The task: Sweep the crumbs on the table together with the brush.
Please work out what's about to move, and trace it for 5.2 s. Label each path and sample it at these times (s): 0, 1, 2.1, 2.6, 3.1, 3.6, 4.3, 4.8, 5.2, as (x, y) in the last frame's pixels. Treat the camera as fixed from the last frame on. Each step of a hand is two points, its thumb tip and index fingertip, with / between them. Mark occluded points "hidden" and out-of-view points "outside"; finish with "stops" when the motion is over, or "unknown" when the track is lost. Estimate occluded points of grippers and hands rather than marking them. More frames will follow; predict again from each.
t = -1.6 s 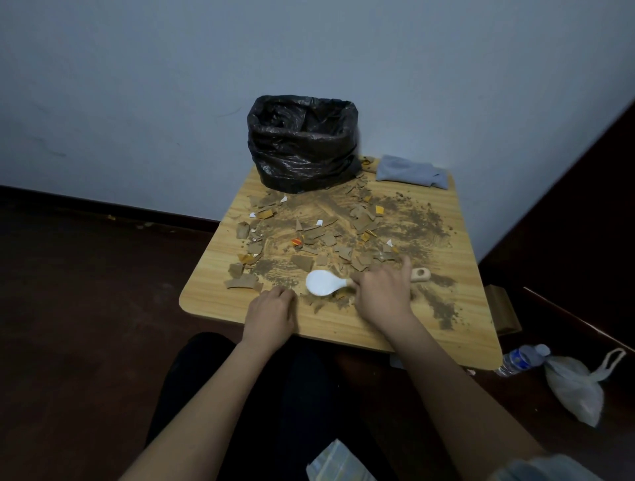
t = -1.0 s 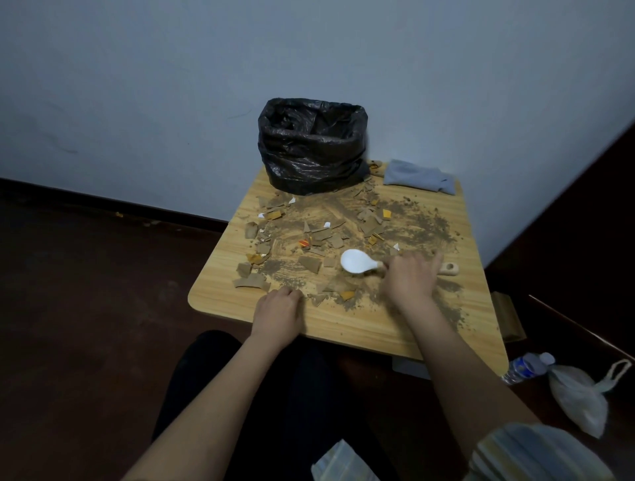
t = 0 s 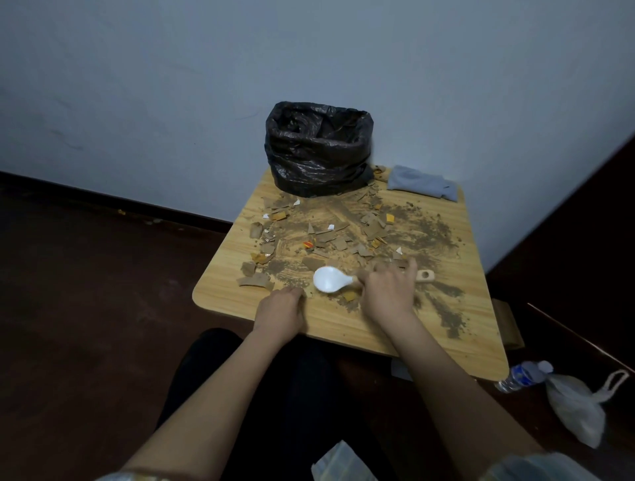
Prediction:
white brush with wooden handle: (358, 280) (440, 284) (425, 262) (409, 262) (389, 252) (368, 254) (284, 243) (308, 245) (288, 233)
pile of crumbs and cardboard scraps: (342, 245) (351, 247) (352, 247) (346, 243) (338, 238) (337, 236) (354, 252) (360, 250) (351, 249)
left hand: (296, 302)/(303, 291) (334, 305)/(335, 292) (332, 304)/(335, 287) (332, 297)/(336, 288) (316, 283)/(321, 274) (284, 280)/(289, 271) (228, 278)/(226, 261) (229, 288)/(229, 269) (234, 286)/(234, 269)
right hand: (366, 283)/(362, 280) (444, 279)/(435, 279) (432, 259)/(422, 254) (415, 260)/(405, 258) (396, 250)/(389, 249) (369, 254)/(372, 255) (296, 247)/(284, 242) (311, 248)/(308, 247) (295, 234)/(288, 237)

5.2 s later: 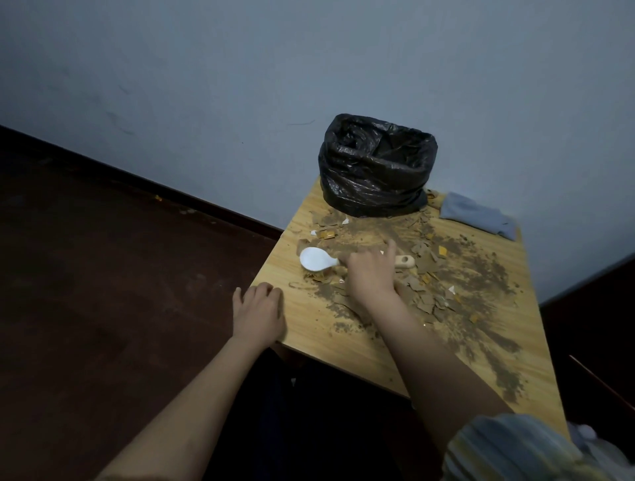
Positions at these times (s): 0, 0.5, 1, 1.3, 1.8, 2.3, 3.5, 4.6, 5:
white brush with wooden handle: (343, 261) (357, 272) (389, 295) (409, 288) (398, 295) (382, 263) (360, 238) (388, 265) (381, 273)
pile of crumbs and cardboard scraps: (412, 290) (419, 292) (400, 275) (401, 274) (400, 278) (389, 295) (413, 264) (396, 297) (391, 298)
left hand: (280, 308)/(280, 288) (282, 301)/(280, 289) (293, 312)/(283, 290) (307, 317)/(303, 291) (309, 314)/(306, 288) (299, 293)/(300, 275) (294, 276)/(290, 263) (294, 276)/(291, 264) (298, 281)/(292, 264)
right hand: (352, 264)/(342, 264) (363, 274)/(356, 274) (402, 294)/(388, 294) (416, 293)/(406, 288) (400, 295)/(396, 297) (396, 268)/(380, 263) (363, 242)/(362, 241) (400, 262)/(388, 264) (393, 273)/(380, 276)

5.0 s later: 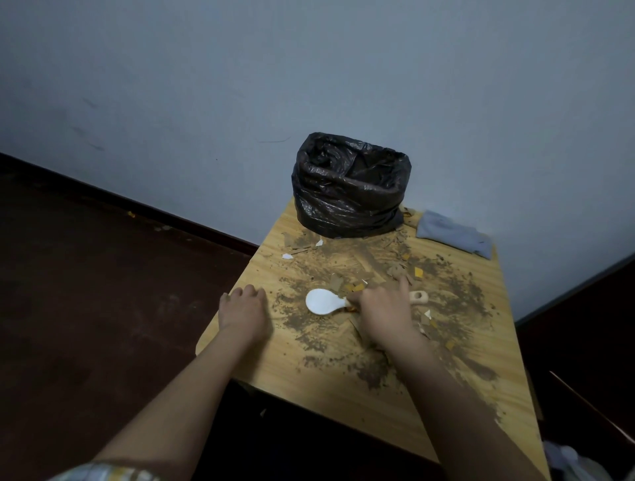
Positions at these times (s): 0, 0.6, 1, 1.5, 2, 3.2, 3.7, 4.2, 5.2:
white brush with wooden handle: (352, 301) (376, 287) (363, 273) (340, 251) (310, 230) (340, 236) (370, 248) (407, 263) (464, 274)
pile of crumbs and cardboard scraps: (362, 329) (374, 328) (370, 324) (365, 318) (355, 311) (366, 315) (378, 317) (387, 323) (400, 322)
left hand: (265, 311)/(261, 291) (265, 311)/(261, 293) (264, 297)/(260, 291) (273, 285)/(266, 271) (278, 271)/(277, 258) (287, 280)/(279, 260) (287, 270)/(281, 255) (324, 282)/(325, 262) (372, 289)/(377, 271)
right hand: (364, 302)/(352, 304) (386, 283)/(379, 286) (376, 275)/(367, 278) (348, 250)/(341, 251) (316, 226)/(311, 227) (348, 237)/(343, 236) (375, 247)/(377, 248) (402, 263)/(402, 260) (475, 275)/(463, 271)

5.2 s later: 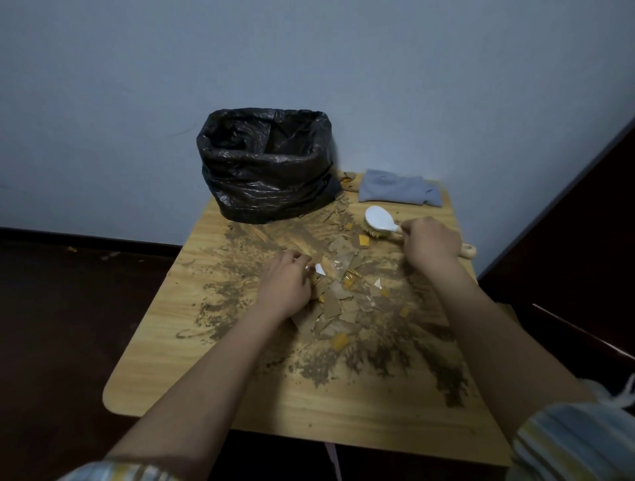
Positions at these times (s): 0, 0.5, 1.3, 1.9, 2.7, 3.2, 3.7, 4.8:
white brush with wooden handle: (405, 231) (384, 234) (384, 252) (379, 258) (393, 229) (365, 192) (362, 196) (336, 231)
pile of crumbs and cardboard scraps: (347, 300) (349, 293) (346, 304) (336, 342) (330, 329) (321, 270) (314, 269) (275, 291)
left hand: (304, 273)/(309, 252) (310, 269)/(314, 248) (302, 281)/(304, 256) (294, 270)/(291, 259) (300, 215)/(281, 245) (291, 187)/(291, 173) (285, 184)/(286, 155) (245, 245)/(254, 235)
right hand: (415, 230)/(404, 229) (391, 235)/(384, 234) (393, 254)/(385, 253) (381, 250)/(368, 246) (390, 222)/(382, 219) (378, 205)/(373, 205) (378, 204)/(373, 210) (355, 237)/(352, 239)

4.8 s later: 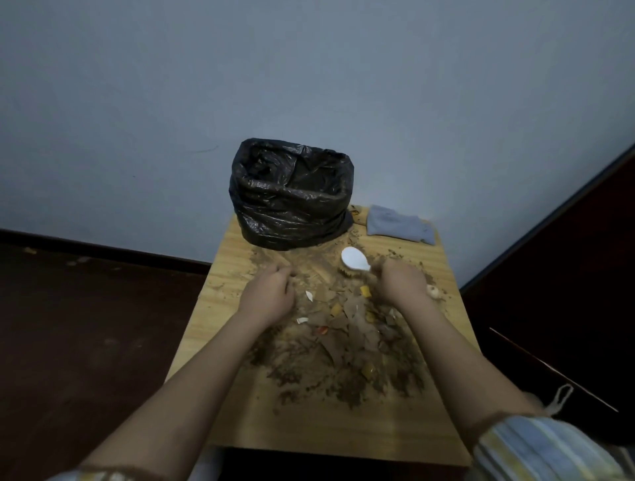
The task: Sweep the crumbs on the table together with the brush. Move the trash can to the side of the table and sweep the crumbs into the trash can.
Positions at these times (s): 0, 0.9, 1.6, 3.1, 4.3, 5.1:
white brush with wooden handle: (377, 272) (407, 293) (337, 241) (301, 279) stops
trash can with black bag: (292, 193) (292, 193) (295, 193) (313, 158) (426, 250) (437, 243)
left hand: (291, 278)/(295, 267) (318, 290)/(317, 281) (276, 197)/(279, 184) (254, 111)/(250, 123) (418, 219)/(415, 210) (394, 238)/(396, 226)
right hand: (384, 274)/(378, 275) (414, 295)/(401, 278) (337, 243)/(329, 236) (384, 149)/(383, 143) (475, 260)/(476, 266) (451, 271)/(500, 258)

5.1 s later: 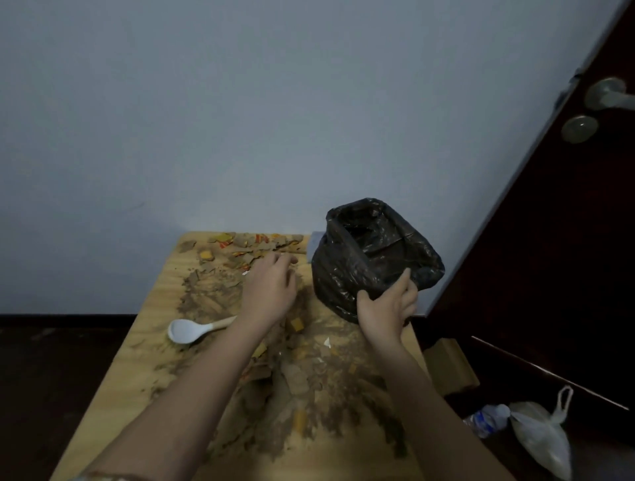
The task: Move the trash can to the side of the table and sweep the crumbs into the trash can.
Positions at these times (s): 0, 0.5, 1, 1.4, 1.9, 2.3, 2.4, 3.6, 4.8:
white brush with wooden handle: (218, 324) (213, 327) (222, 326) (226, 285) (199, 260) (217, 253) (210, 259) (239, 295) (191, 236)
pile of crumbs and cardboard scraps: (284, 375) (284, 375) (284, 375) (284, 375) (275, 376) (278, 368) (278, 368) (280, 367) (269, 363)
left hand: (291, 268)/(295, 255) (184, 313)/(190, 299) (157, 312)/(163, 302) (138, 308)/(140, 295) (169, 314)/(165, 297) (168, 313)/(165, 296) (168, 314)/(164, 298) (168, 312)/(165, 299) (170, 302)/(166, 291)
right hand: (363, 291)/(410, 269) (238, 319)/(233, 305) (231, 331)/(227, 314) (233, 290)/(228, 286) (205, 263)/(196, 259) (222, 252)/(216, 253) (216, 257)/(210, 259) (241, 293)/(236, 293) (195, 241)/(192, 237)

